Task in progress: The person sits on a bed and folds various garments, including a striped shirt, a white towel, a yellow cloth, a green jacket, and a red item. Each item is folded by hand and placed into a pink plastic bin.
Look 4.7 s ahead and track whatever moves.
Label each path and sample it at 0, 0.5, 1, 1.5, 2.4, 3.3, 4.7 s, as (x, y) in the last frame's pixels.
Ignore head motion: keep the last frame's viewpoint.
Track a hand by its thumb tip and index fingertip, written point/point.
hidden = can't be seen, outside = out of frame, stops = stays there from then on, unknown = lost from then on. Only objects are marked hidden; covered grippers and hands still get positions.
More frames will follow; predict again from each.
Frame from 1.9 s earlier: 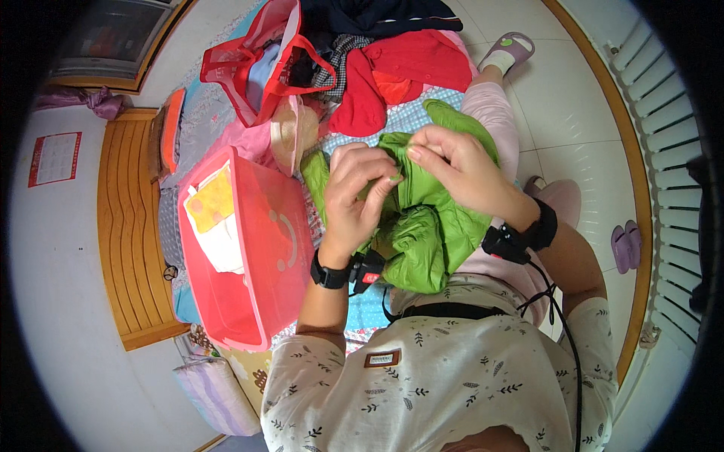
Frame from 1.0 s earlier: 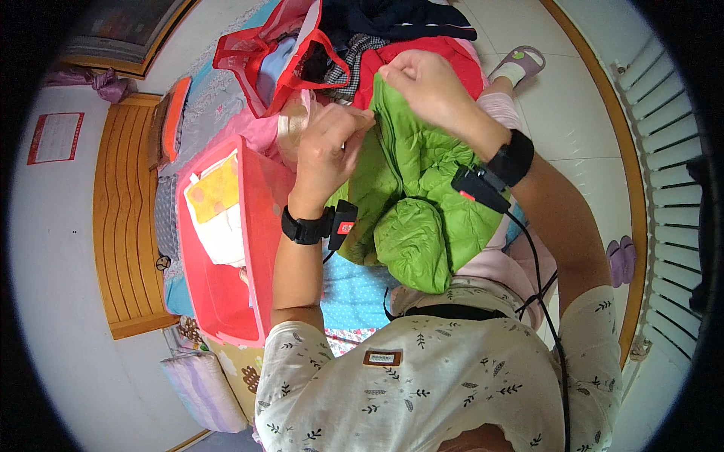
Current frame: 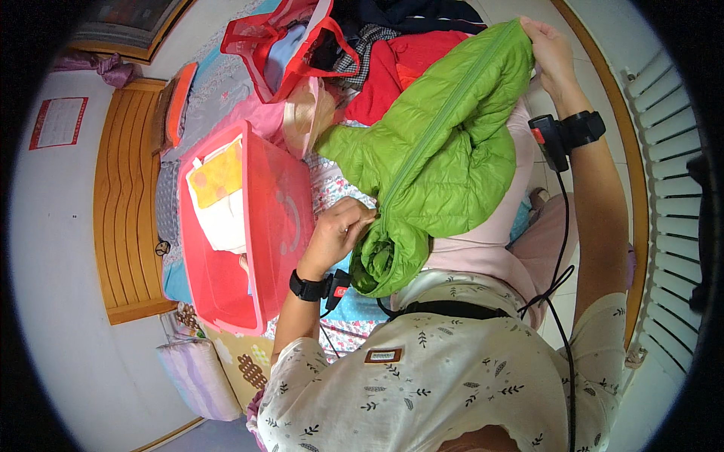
green puffer jacket: (436, 158) (433, 149) (417, 142) (484, 165) (491, 166) stops
left hand: (370, 219)/(368, 216) (374, 257)/(367, 234) (315, 204)/(326, 187) (373, 170)/(384, 176) (288, 141)/(286, 124) (393, 119)/(396, 98) (421, 187)/(450, 166)
right hand: (523, 19)/(516, 23) (510, 63)/(510, 45) (493, 163)/(483, 151) (596, 223)/(592, 205) (618, 226)/(618, 217) (516, 228)/(515, 182) (524, 227)/(514, 185)

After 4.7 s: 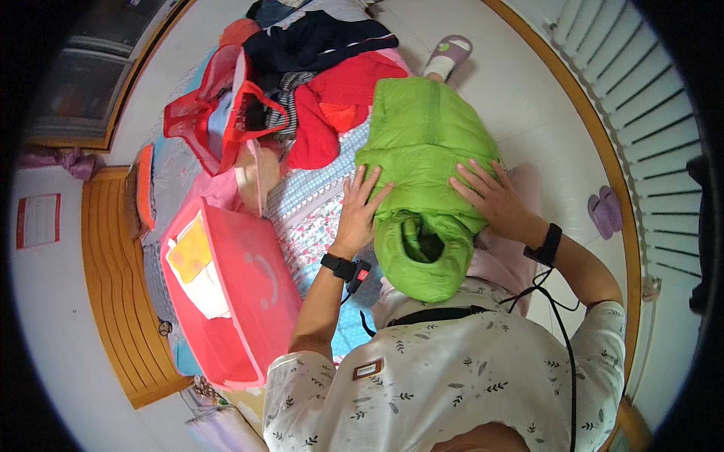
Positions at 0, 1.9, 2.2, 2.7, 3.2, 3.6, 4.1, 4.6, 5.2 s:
green puffer jacket: (428, 169) (425, 206) (433, 214) (445, 225) (435, 201) (425, 192) (428, 197) (388, 211) (224, 295)
left hand: (371, 212)/(389, 184) (380, 218)/(361, 150) (378, 247)/(396, 183) (395, 266)/(427, 226) (335, 206)/(356, 193) (345, 195)/(351, 188) (369, 212)/(382, 210) (334, 223)/(322, 200) (169, 318)/(152, 303)
right hand: (480, 216)/(454, 181) (469, 208)/(464, 182) (482, 279)/(471, 265) (488, 256)/(470, 214) (501, 166)/(487, 164) (493, 154)/(490, 146) (490, 170)/(485, 169) (463, 173)/(454, 155) (265, 275)/(265, 252)

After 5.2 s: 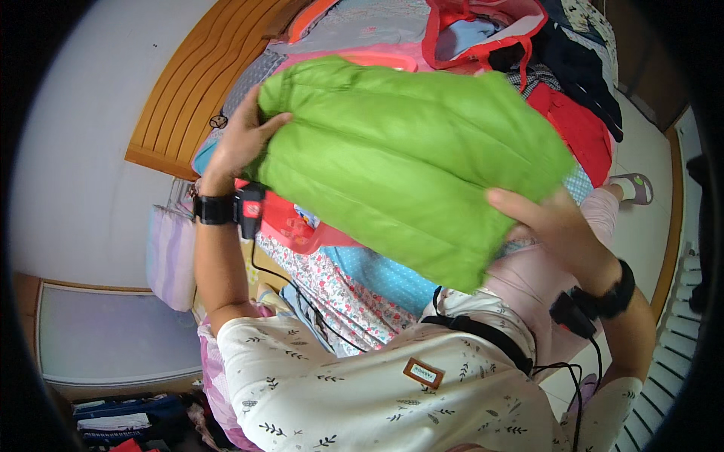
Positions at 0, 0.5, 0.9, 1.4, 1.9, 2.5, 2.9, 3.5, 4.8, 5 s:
green puffer jacket: (407, 158) (286, 171) (313, 194) (302, 190) (288, 188) stops
red garment with orange lining: (577, 130) (577, 130) (577, 130) (577, 130) (577, 130) (552, 129) (566, 139) (558, 205) (566, 191) (569, 196)
left hand: (290, 114)/(283, 85) (230, 147)/(221, 129) (286, 185)/(282, 152) (307, 203)/(312, 188) (382, 113)/(383, 96) (529, 156)/(522, 148) (507, 170)/(513, 149) (526, 276)/(532, 278) (514, 199)/(525, 189) (518, 227)/(528, 195)
right hand: (498, 196)/(488, 174) (311, 182)/(319, 170) (372, 185)/(370, 181) (504, 222)/(494, 218) (567, 242)/(557, 235) (569, 247)/(561, 244) (570, 248)/(563, 244) (560, 252)/(557, 239) (605, 224)/(604, 222) (609, 230)/(605, 228)

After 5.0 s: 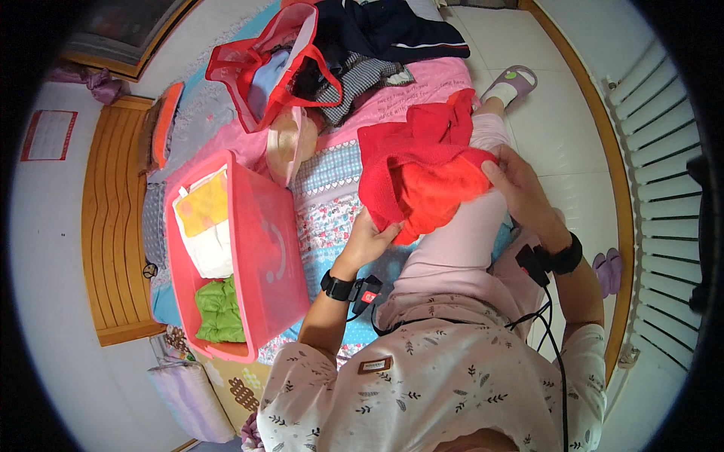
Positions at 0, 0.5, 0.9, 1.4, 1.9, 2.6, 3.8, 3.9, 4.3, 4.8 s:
red garment with orange lining: (421, 167) (402, 182) (401, 178) (401, 172) (403, 174) (408, 175) (372, 232) stops
red tote bag: (268, 68) (268, 68) (267, 63) (247, 62) (253, 59) (261, 66) stops
checked jacket with cream lining: (362, 84) (362, 84) (362, 84) (362, 84) (362, 84) (357, 70) (464, 173) (473, 177) (450, 193) (447, 191)
left hand: (400, 225)/(390, 191) (334, 163)/(328, 148) (308, 98)/(307, 83) (243, 83)/(234, 86) (299, 73)/(296, 61) (330, 76)/(335, 76) (311, 123)/(322, 109) (334, 134)/(345, 123) (389, 179)/(391, 147) (415, 204)/(412, 172)
right hand: (485, 164)/(483, 163) (460, 192)/(458, 182) (457, 210)/(453, 200) (456, 209)/(452, 201) (451, 208)/(447, 199) (450, 208)/(449, 201) (561, 164)/(561, 137) (575, 168)/(574, 142) (536, 290)/(524, 240) (466, 238)/(470, 215)

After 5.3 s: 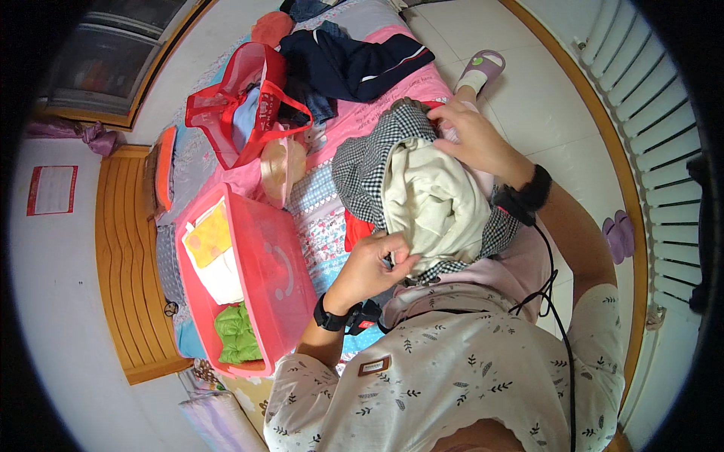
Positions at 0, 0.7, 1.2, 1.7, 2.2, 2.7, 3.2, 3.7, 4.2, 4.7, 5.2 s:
checked jacket with cream lining: (421, 194) (263, 167) (326, 144) (309, 228) (370, 159) (400, 162) (411, 164) (378, 166) (393, 177) (381, 178) (381, 194)
left hand: (416, 258)/(396, 261) (112, 200)/(110, 147) (125, 150)/(127, 84) (139, 271)/(137, 209) (240, 122)/(250, 99) (355, 223)/(328, 190) (335, 213)/(325, 208) (279, 197)/(282, 195) (433, 212)/(424, 174) (396, 160)/(369, 141) (386, 182)/(372, 173)

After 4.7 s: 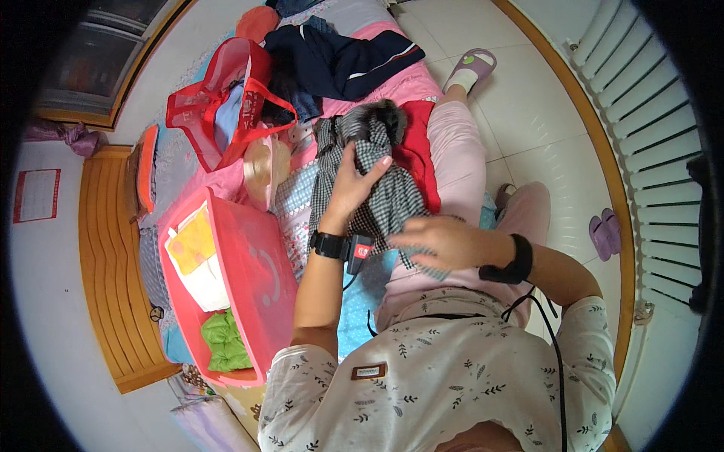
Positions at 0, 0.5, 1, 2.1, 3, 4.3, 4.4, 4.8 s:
checked jacket with cream lining: (371, 183) (375, 202) (377, 208) (362, 206) (380, 194) (402, 204) stops
left hand: (385, 162)/(356, 141) (375, 186)/(360, 177) (352, 181)/(340, 169) (299, 181)/(311, 171) (425, 236)/(411, 190) (372, 218)/(333, 189) (361, 208)/(334, 186) (392, 220)/(388, 214)
right hand: (420, 259)/(400, 244) (405, 184)/(384, 170) (384, 196)/(390, 188) (370, 198)/(351, 185) (424, 202)/(410, 178) (446, 182)/(435, 159) (447, 183)/(438, 161) (425, 214)/(413, 190)

